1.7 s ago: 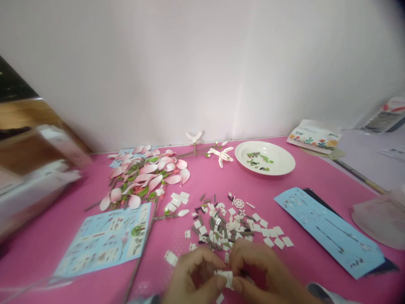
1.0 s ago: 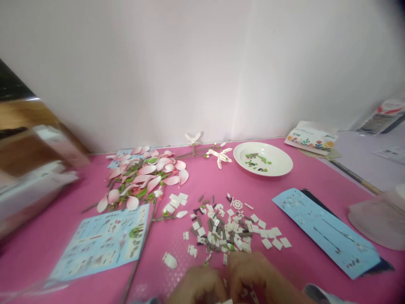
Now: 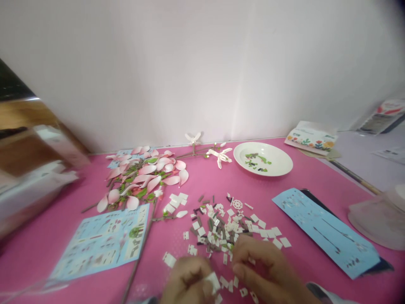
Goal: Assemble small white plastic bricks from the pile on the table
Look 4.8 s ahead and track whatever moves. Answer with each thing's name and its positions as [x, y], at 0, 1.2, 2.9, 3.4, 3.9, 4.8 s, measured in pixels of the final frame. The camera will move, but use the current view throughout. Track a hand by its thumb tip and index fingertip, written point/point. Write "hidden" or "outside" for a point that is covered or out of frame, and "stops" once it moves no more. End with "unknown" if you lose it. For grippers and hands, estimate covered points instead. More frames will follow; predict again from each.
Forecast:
white brick assembly: [213, 283] [197, 257] [219, 290] [220, 303] [210, 278] [195, 243]
left hand: [209, 272]/[206, 293] [197, 250]/[193, 270] unknown
right hand: [233, 264]/[242, 282] [237, 247]/[226, 252] [224, 275]/[235, 291] [227, 293]/outside [228, 270]/[230, 285] [227, 249]/[227, 266]

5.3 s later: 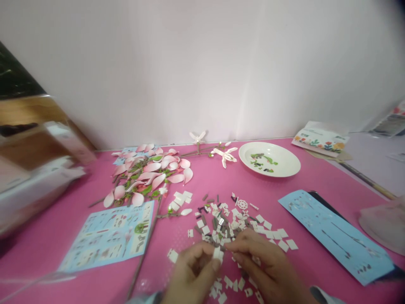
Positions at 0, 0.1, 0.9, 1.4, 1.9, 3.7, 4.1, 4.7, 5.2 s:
white brick assembly: [218, 254] [219, 255] [224, 270] [222, 275] [220, 282] [222, 291] [223, 270] [197, 235] [180, 244]
left hand: [222, 256]/[218, 267] [222, 258]/[219, 268] [231, 273]/[222, 287] [232, 275]/[220, 290] [225, 283]/[216, 294] [231, 297]/outside [224, 273]/[227, 268] [196, 238]/[199, 233] [175, 242]/[181, 249]
right hand: [237, 250]/[226, 250] [235, 250]/[228, 253] [227, 267]/[234, 272] [226, 272]/[236, 277] [226, 278]/[236, 288] [233, 289]/[245, 299] [231, 261]/[239, 278] [232, 269]/[235, 284] [230, 275]/[232, 294]

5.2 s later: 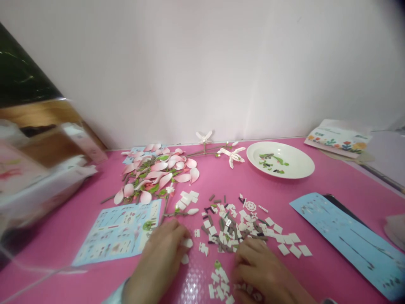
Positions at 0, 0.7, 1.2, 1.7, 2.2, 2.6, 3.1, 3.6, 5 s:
small white brick assembly: hidden hidden hidden hidden hidden [229, 276] [227, 270] [214, 246] [223, 255]
left hand: [182, 241]/[188, 248] [181, 239]/[193, 245] [206, 269]/[219, 274] [213, 274]/[220, 275] [209, 275]/[219, 272] [217, 280]/[229, 278] [226, 266]/[228, 271] [218, 239]/[217, 236] [233, 258]/[228, 256]
right hand: [238, 278]/[241, 298] [239, 272]/[224, 271] [240, 266]/[226, 260] [237, 262]/[236, 278] [234, 273]/[235, 282] [238, 270]/[238, 282] [238, 269]/[239, 283] [252, 245]/[237, 244] [250, 265]/[251, 282]

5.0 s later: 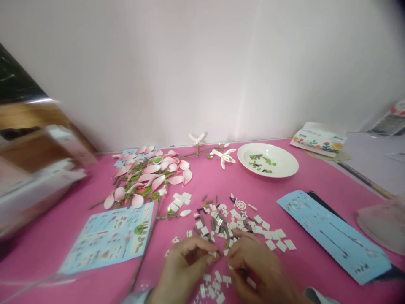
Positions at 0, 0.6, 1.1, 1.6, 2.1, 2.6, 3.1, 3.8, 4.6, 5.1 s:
small white brick assembly: [213, 253] [219, 264] [221, 266] [220, 268] [220, 276] [220, 269] [220, 269] [202, 241] [198, 233] [210, 246]
left hand: [222, 255]/[218, 254] [228, 272]/[221, 262] [226, 275]/[221, 264] [225, 273]/[220, 266] [225, 276]/[222, 282] [226, 275]/[221, 268] [224, 273]/[221, 271] [205, 241]/[204, 237] [201, 236]/[198, 229] [213, 249]/[210, 241]
right hand: [239, 261]/[239, 277] [223, 264]/[224, 274] [227, 267]/[230, 278] [224, 270]/[232, 281] [224, 275]/[232, 287] [224, 269]/[229, 281] [226, 268]/[229, 280] [233, 250]/[235, 265] [245, 251]/[241, 263] [237, 251]/[237, 263]

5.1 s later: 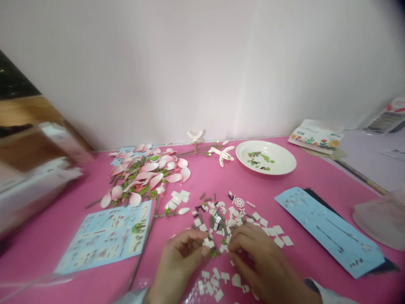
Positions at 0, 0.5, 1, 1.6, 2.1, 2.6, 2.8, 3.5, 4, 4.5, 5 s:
small white brick assembly: [208, 243] [213, 250] [218, 259] [220, 263] [222, 267] [221, 270] [220, 271] [220, 271] [219, 267] [221, 262] [223, 262]
left hand: [212, 247]/[209, 238] [218, 252]/[215, 242] [221, 264]/[219, 251] [225, 270]/[224, 263] [225, 271]/[223, 269] [222, 270]/[222, 276] [223, 270]/[221, 277] [221, 273]/[222, 277] [221, 266]/[221, 273] [215, 258]/[218, 250] [208, 276]/[215, 278]
right hand: [236, 247]/[235, 260] [230, 253]/[227, 261] [230, 257]/[227, 263] [226, 262]/[224, 271] [229, 267]/[226, 270] [224, 270]/[228, 280] [225, 270]/[228, 280] [224, 269]/[228, 281] [225, 269]/[225, 276] [227, 258]/[227, 268] [235, 256]/[232, 267]

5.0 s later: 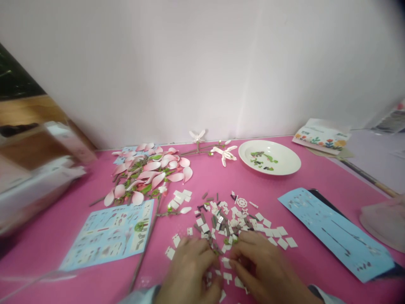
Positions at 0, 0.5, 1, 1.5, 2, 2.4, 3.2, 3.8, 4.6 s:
small white brick: hidden hidden hidden hidden hidden hidden [216, 255] [222, 256] [224, 265]
left hand: [210, 276]/[217, 278] [208, 277]/[215, 275] [209, 277]/[215, 279] [219, 272]/[222, 278] [209, 275]/[220, 279] [209, 268]/[225, 266] [223, 255]/[216, 255] [218, 260]/[220, 263] [220, 268]/[225, 264]
right hand: [237, 257]/[235, 268] [237, 259]/[236, 272] [234, 269]/[236, 285] [236, 266]/[233, 281] [239, 246]/[229, 249] [238, 244]/[231, 252] [236, 257]/[229, 266] [232, 260]/[232, 269] [234, 265]/[233, 274]

